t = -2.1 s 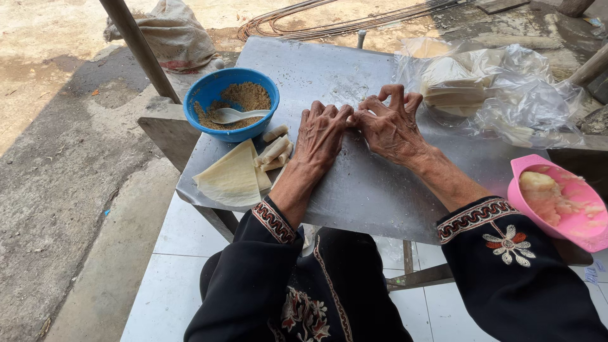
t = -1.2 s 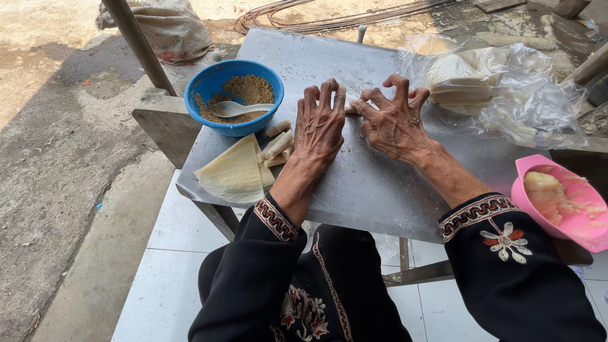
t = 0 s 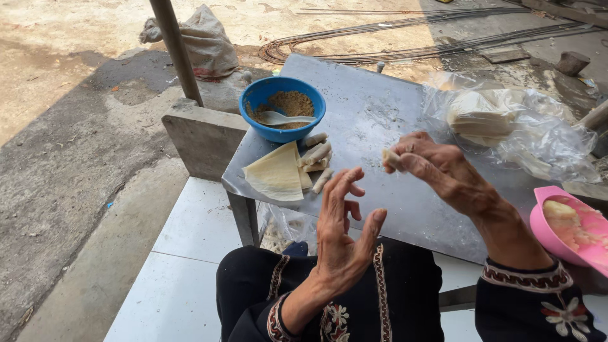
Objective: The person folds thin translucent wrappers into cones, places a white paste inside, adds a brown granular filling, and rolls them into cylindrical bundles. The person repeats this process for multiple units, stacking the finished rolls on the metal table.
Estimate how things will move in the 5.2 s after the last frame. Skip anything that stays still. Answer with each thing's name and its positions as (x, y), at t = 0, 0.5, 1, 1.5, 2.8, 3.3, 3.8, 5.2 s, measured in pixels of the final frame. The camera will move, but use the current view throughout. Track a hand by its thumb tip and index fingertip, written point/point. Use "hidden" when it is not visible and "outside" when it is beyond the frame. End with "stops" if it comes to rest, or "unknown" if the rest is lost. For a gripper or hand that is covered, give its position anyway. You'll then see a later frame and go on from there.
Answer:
small rolled wrapper: (391, 160) (306, 242) (287, 230) (296, 220) hidden hidden hidden hidden
bunch of finished rolls: (316, 159) (316, 159) (316, 159) (322, 168) (283, 250) hidden hidden hidden
stack of triangular wrappers: (278, 173) (278, 173) (278, 173) (278, 173) (278, 173) (278, 173) (278, 173) (266, 175)
left hand: (384, 211)/(358, 169) (305, 245)/(309, 234) (281, 224)/(295, 214) (275, 213)/(293, 203) (263, 229)/(273, 228) (264, 179)/(275, 168) (270, 180)/(284, 170) (247, 203)/(264, 188)
right hand: (404, 160)/(387, 165) (328, 184)/(322, 157) (319, 194)/(302, 139) (313, 196)/(307, 157) (296, 230)/(293, 220) (316, 211)/(319, 210) (316, 212)/(318, 211) (269, 159)/(277, 144)

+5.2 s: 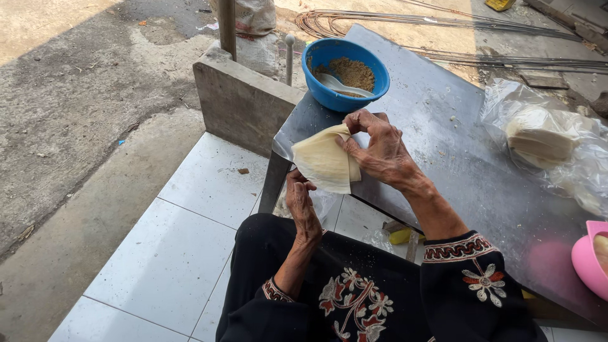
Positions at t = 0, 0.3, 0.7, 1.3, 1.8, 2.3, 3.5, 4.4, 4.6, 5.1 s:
stack of triangular wrappers: (325, 159) (369, 195) (397, 272) (415, 266) (430, 268) (433, 263) (432, 264) (421, 262) stops
thin triangular wrapper: hidden hidden hidden hidden (438, 277) (440, 269) (484, 316) (440, 142) (445, 143) (450, 143)
left hand: (297, 183)/(311, 171) (309, 188)/(328, 187) (372, 228)/(419, 241) (396, 240)/(417, 250) (407, 247)/(422, 248) (421, 249)/(433, 248) (421, 229)/(434, 245) (414, 228)/(422, 239) stops
right hand: (336, 142)/(343, 129) (389, 197)/(385, 179) (408, 264)/(415, 252) (427, 272)/(429, 265) (460, 274)/(468, 269) (433, 284)/(439, 276) (509, 317)/(502, 308) (459, 161)/(456, 156) (462, 156)/(461, 151) (479, 120)/(465, 116)

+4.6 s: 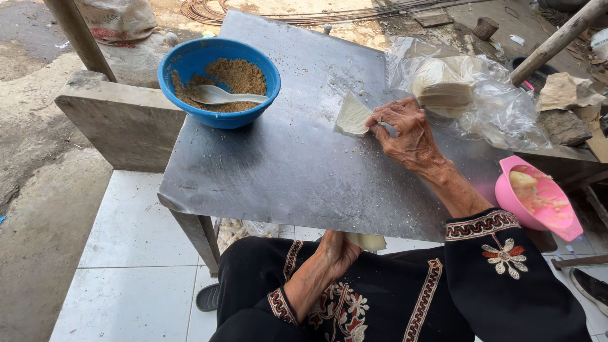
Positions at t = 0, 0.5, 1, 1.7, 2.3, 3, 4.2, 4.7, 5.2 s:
stack of triangular wrappers: (366, 241) (368, 240) (371, 241) hidden hidden hidden (376, 246) (376, 251) (371, 245)
thin triangular wrapper: (353, 116) (358, 114) (358, 114) (354, 96) stops
thin triangular wrapper: hidden hidden hidden hidden hidden hidden hidden (391, 252) (432, 180)
left hand: (349, 210)/(361, 216) (352, 211)/(360, 215) (355, 212)/(364, 217) (355, 212)/(363, 217) (338, 206)/(361, 213) (331, 197)/(355, 200) (362, 229)/(379, 234) (372, 231)/(385, 237) (357, 217)/(378, 220)
right hand: (371, 127)/(368, 122) (378, 82)/(365, 81) (359, 86)/(360, 83) (352, 69)/(348, 62) (393, 280)/(391, 262) (524, 205)/(536, 205) (396, 244)/(393, 239) (402, 248)/(396, 243) (455, 181)/(447, 170)

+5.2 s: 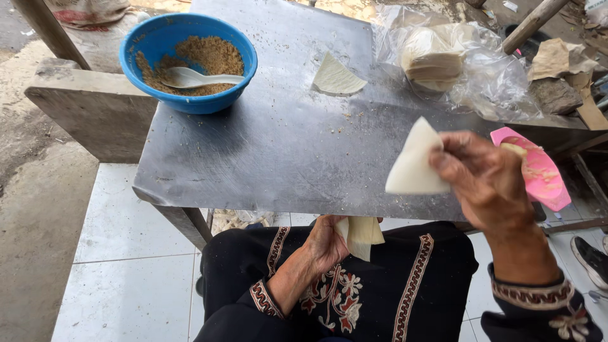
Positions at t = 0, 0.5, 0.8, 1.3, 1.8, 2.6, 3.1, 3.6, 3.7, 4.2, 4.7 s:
stack of triangular wrappers: (361, 233) (355, 229) (355, 228) (354, 226) (353, 224) (349, 224) (342, 224) (345, 224) (346, 223) (353, 219) (357, 220)
thin triangular wrapper: (418, 163) (333, 77) (332, 85) (329, 84) (329, 84) (335, 85) (340, 93) stops
left hand: (346, 205)/(368, 207) (339, 198)/(361, 203) (340, 201)/(361, 203) (336, 198)/(353, 201) (335, 197)/(351, 200) (324, 190)/(342, 194) (302, 184)/(336, 186) (331, 200)/(355, 203) (331, 204)/(355, 204) (342, 214)/(361, 212) (339, 202)/(360, 200)
right hand: (442, 164)/(434, 152) (347, 86)/(348, 82) (353, 96)/(348, 92) (359, 101)/(345, 88) (350, 100)/(347, 88) (346, 105)/(347, 92) (362, 111)/(364, 97) (344, 240)/(351, 222) (354, 233)/(356, 224) (354, 234)/(356, 224) (450, 178)/(440, 176)

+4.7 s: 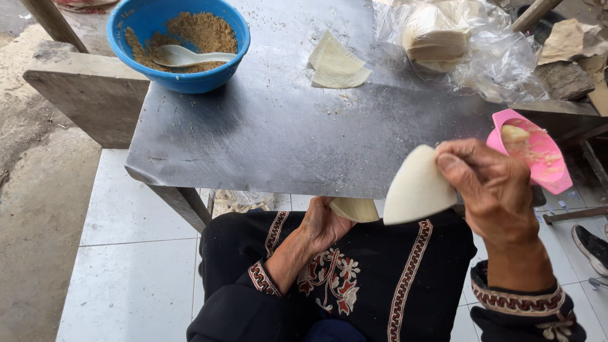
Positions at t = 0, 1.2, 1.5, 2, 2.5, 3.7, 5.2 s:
stack of triangular wrappers: (354, 208) (348, 204) (349, 203) (348, 204) (348, 206) (344, 207) (356, 226)
thin triangular wrapper: (418, 189) (340, 77) (342, 75) (340, 81) (346, 90) stops
left hand: (337, 189)/(358, 188) (333, 187)/(350, 183) (324, 177)/(346, 182) (318, 172)/(346, 178) (317, 173)/(346, 181) (308, 172)/(344, 175) (348, 210)/(350, 194)
right hand: (448, 162)/(438, 160) (357, 100)/(352, 90) (356, 101)/(357, 87) (363, 95)/(355, 86) (342, 69)/(340, 62) (383, 105)/(381, 99) (430, 195)/(424, 184)

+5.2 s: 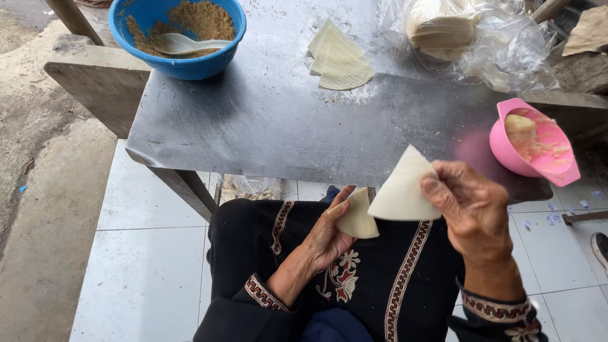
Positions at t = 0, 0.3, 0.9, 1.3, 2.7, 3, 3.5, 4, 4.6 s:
stack of triangular wrappers: (357, 218) (355, 217) (352, 216) (348, 212) (346, 212) (345, 207) (345, 208) (345, 207) (341, 202)
thin triangular wrapper: (407, 191) (358, 40) (343, 89) (348, 91) stops
thin triangular wrapper: hidden hidden hidden hidden (409, 139) (351, 79) (357, 104) (357, 104) (362, 112)
left hand: (348, 200)/(353, 186) (346, 199)/(352, 185) (342, 199)/(348, 184) (335, 195)/(341, 182) (320, 190)/(347, 179) (318, 186)/(340, 185) (319, 186)/(336, 189) (319, 186)/(339, 186) (294, 182)/(338, 172)
right hand: (430, 185)/(425, 174) (373, 39)/(378, 39) (358, 107)/(354, 98) (358, 102)/(356, 83) (434, 120)/(430, 116) (363, 84)/(364, 80) (369, 123)/(364, 115) (370, 123)/(364, 112) (382, 214)/(383, 201)

